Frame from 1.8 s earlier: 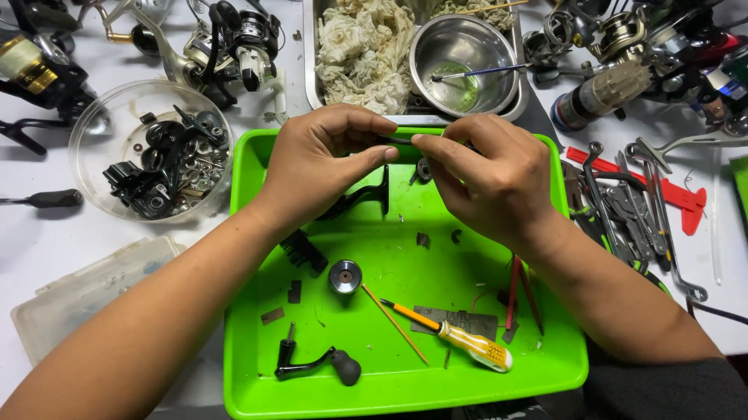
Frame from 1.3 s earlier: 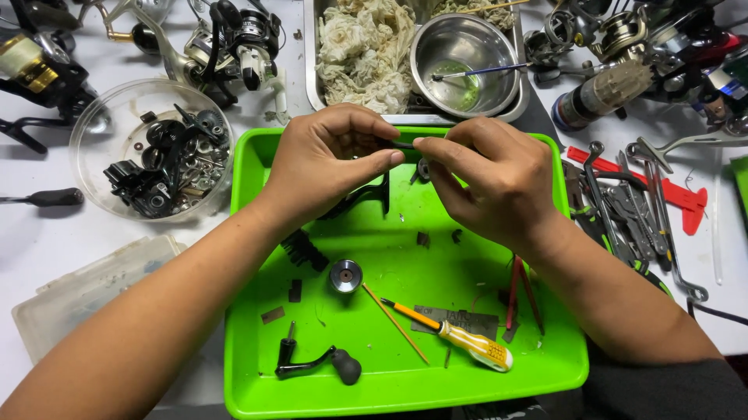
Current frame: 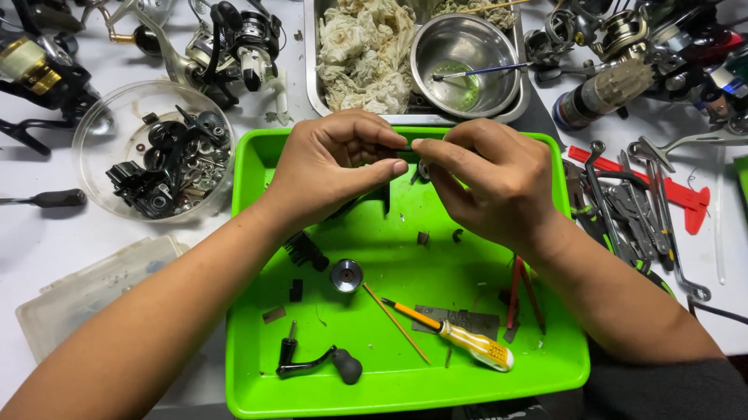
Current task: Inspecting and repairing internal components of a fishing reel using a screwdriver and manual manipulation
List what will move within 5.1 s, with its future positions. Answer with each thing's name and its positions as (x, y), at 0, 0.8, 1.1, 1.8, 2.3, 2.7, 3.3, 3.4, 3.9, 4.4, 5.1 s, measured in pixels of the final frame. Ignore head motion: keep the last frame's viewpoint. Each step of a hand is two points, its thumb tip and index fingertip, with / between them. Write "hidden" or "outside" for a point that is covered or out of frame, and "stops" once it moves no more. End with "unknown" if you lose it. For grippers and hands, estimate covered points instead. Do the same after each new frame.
thin dark metal file: (407, 148) (409, 147) (410, 145) (436, 125) (421, 125) (407, 128) (408, 127) (403, 130) (405, 129) (406, 126) (416, 117)
left hand: (403, 166)/(401, 144) (398, 165)/(398, 140) (397, 162)/(398, 139) (383, 142)/(383, 114) (374, 134)/(375, 110) (374, 123)/(369, 99) (385, 132)/(384, 107) (383, 133)/(383, 108) (387, 133)/(385, 107) (396, 141)/(394, 112) (387, 134)/(388, 110)
right hand: (433, 152)/(416, 147) (436, 150)/(424, 145) (434, 149)/(424, 143) (463, 130)/(456, 124) (444, 137)/(440, 129) (427, 142)/(415, 128) (429, 138)/(420, 126) (427, 142)/(418, 131) (428, 139)/(419, 133) (428, 138)/(418, 134) (433, 128)/(425, 119)

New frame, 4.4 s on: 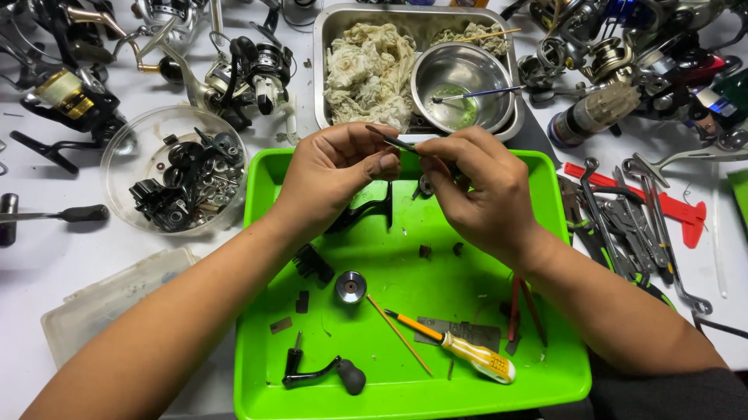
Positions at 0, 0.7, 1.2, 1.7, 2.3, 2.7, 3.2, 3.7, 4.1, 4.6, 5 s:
thin dark metal file: (406, 146) (415, 137) (404, 142) (404, 142) (402, 148) (399, 145) (400, 143) (401, 144) (402, 154) (406, 161) (404, 151)
left hand: (397, 159)/(395, 133) (388, 153)/(389, 131) (388, 150)/(395, 138) (394, 155)/(398, 135) (393, 154)/(402, 136) (393, 156)/(403, 138) (392, 151)/(402, 130) (400, 155)/(407, 134) (400, 160)/(406, 139) (402, 165)/(409, 145) (398, 157)/(407, 138)

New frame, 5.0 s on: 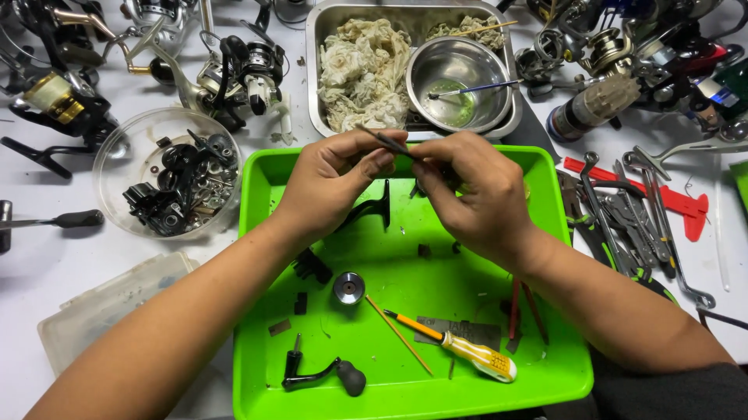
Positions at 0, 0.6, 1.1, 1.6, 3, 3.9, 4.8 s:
thin dark metal file: (399, 148) (395, 143) (394, 146) (397, 156) (401, 154) (404, 144) (417, 136)
left hand: (393, 154)/(402, 134) (394, 151)/(404, 131) (394, 156)/(403, 134) (390, 163)/(397, 139) (395, 169)/(392, 143) (403, 175)/(391, 147) (393, 173)/(385, 150)
right hand: (419, 158)/(409, 151) (411, 162)/(404, 149) (409, 163)/(402, 153) (421, 159)/(407, 155) (424, 158)/(408, 160) (423, 163)/(415, 155) (432, 154)/(427, 147)

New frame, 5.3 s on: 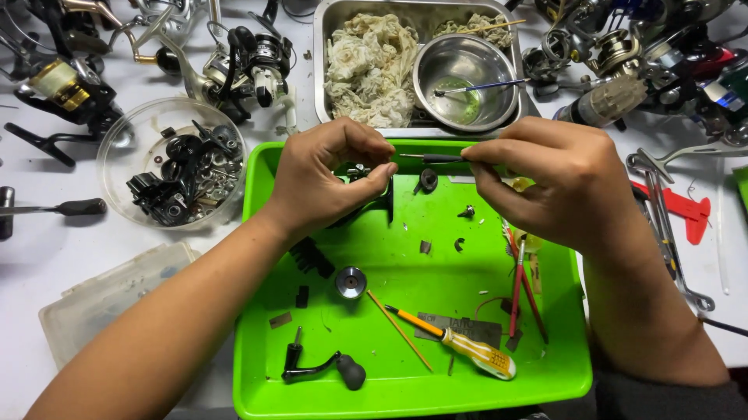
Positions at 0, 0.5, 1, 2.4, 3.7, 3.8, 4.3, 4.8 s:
thin dark metal file: (445, 159) (425, 171) (420, 176) (416, 177) (419, 188) stops
left hand: (395, 170)/(386, 155) (405, 183)/(400, 168) (410, 184)/(404, 171) (410, 185)/(407, 168) (413, 190)/(412, 179) stops
right hand: (472, 163)/(466, 154) (452, 172)/(444, 167) (448, 176)/(438, 170) (442, 178)/(432, 172) (447, 199)/(437, 185) (444, 197)/(435, 183) (445, 196)/(436, 187) (433, 194)/(430, 187)

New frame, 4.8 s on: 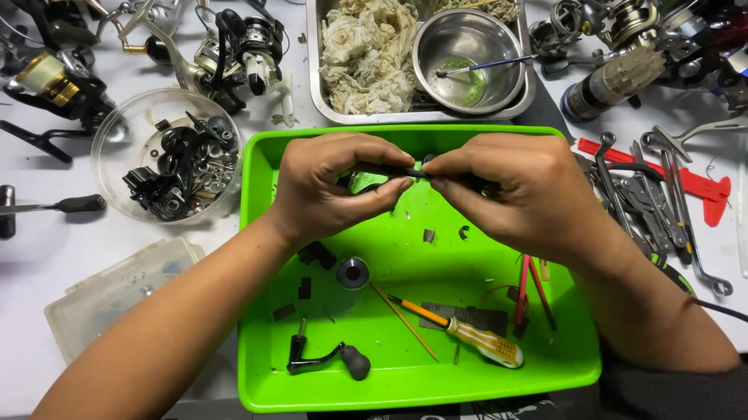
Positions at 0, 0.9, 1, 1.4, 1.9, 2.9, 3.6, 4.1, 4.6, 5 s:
thin dark metal file: (416, 174) (421, 176) (423, 179) (421, 180) (419, 179) (418, 178) (423, 174) (420, 164) (458, 126) (425, 134)
left hand: (413, 179)/(407, 162) (412, 180)/(405, 163) (414, 184)/(409, 164) (415, 188)/(411, 171) (414, 183)/(408, 170) (415, 184)/(411, 167) (413, 176)/(407, 160) (408, 171)/(403, 151) (394, 165)/(387, 139) (404, 168)/(401, 146)
right hand: (432, 181)/(428, 174) (434, 181)/(427, 174) (437, 184)/(431, 178) (437, 188)/(429, 177) (441, 186)/(428, 174) (434, 184)/(428, 172) (439, 182)/(431, 172) (444, 176)/(437, 165) (477, 146)/(472, 136) (446, 160)/(439, 152)

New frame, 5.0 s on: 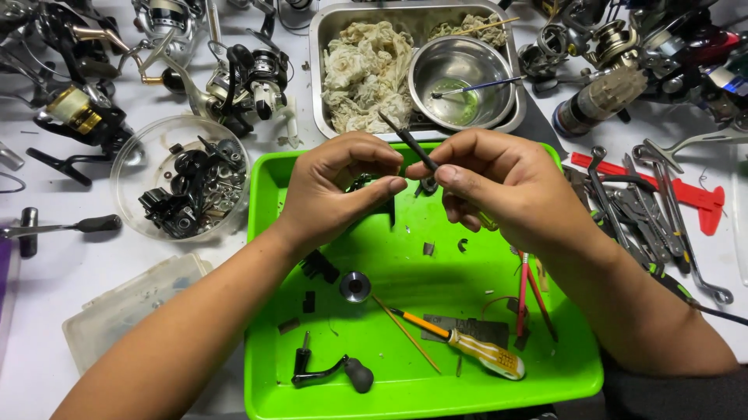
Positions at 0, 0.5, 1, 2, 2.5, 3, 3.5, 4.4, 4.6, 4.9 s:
thin dark metal file: (420, 152) (411, 165) (425, 148) (409, 180) (413, 181) (407, 173) (400, 159) (402, 165) stops
left hand: (401, 184)/(398, 163) (414, 191)/(412, 183) (410, 185)/(406, 172) (407, 189)/(406, 175) (405, 187)/(406, 178) (402, 186)/(404, 167) (401, 176)/(411, 159) (402, 182)/(409, 163) stops
right hand: (440, 175)/(433, 167) (431, 183)/(423, 176) (444, 168)/(438, 162) (442, 184)/(425, 176) (439, 182)/(429, 175) (427, 183)/(419, 173) (423, 178)/(418, 166) (422, 182)/(418, 168) stops

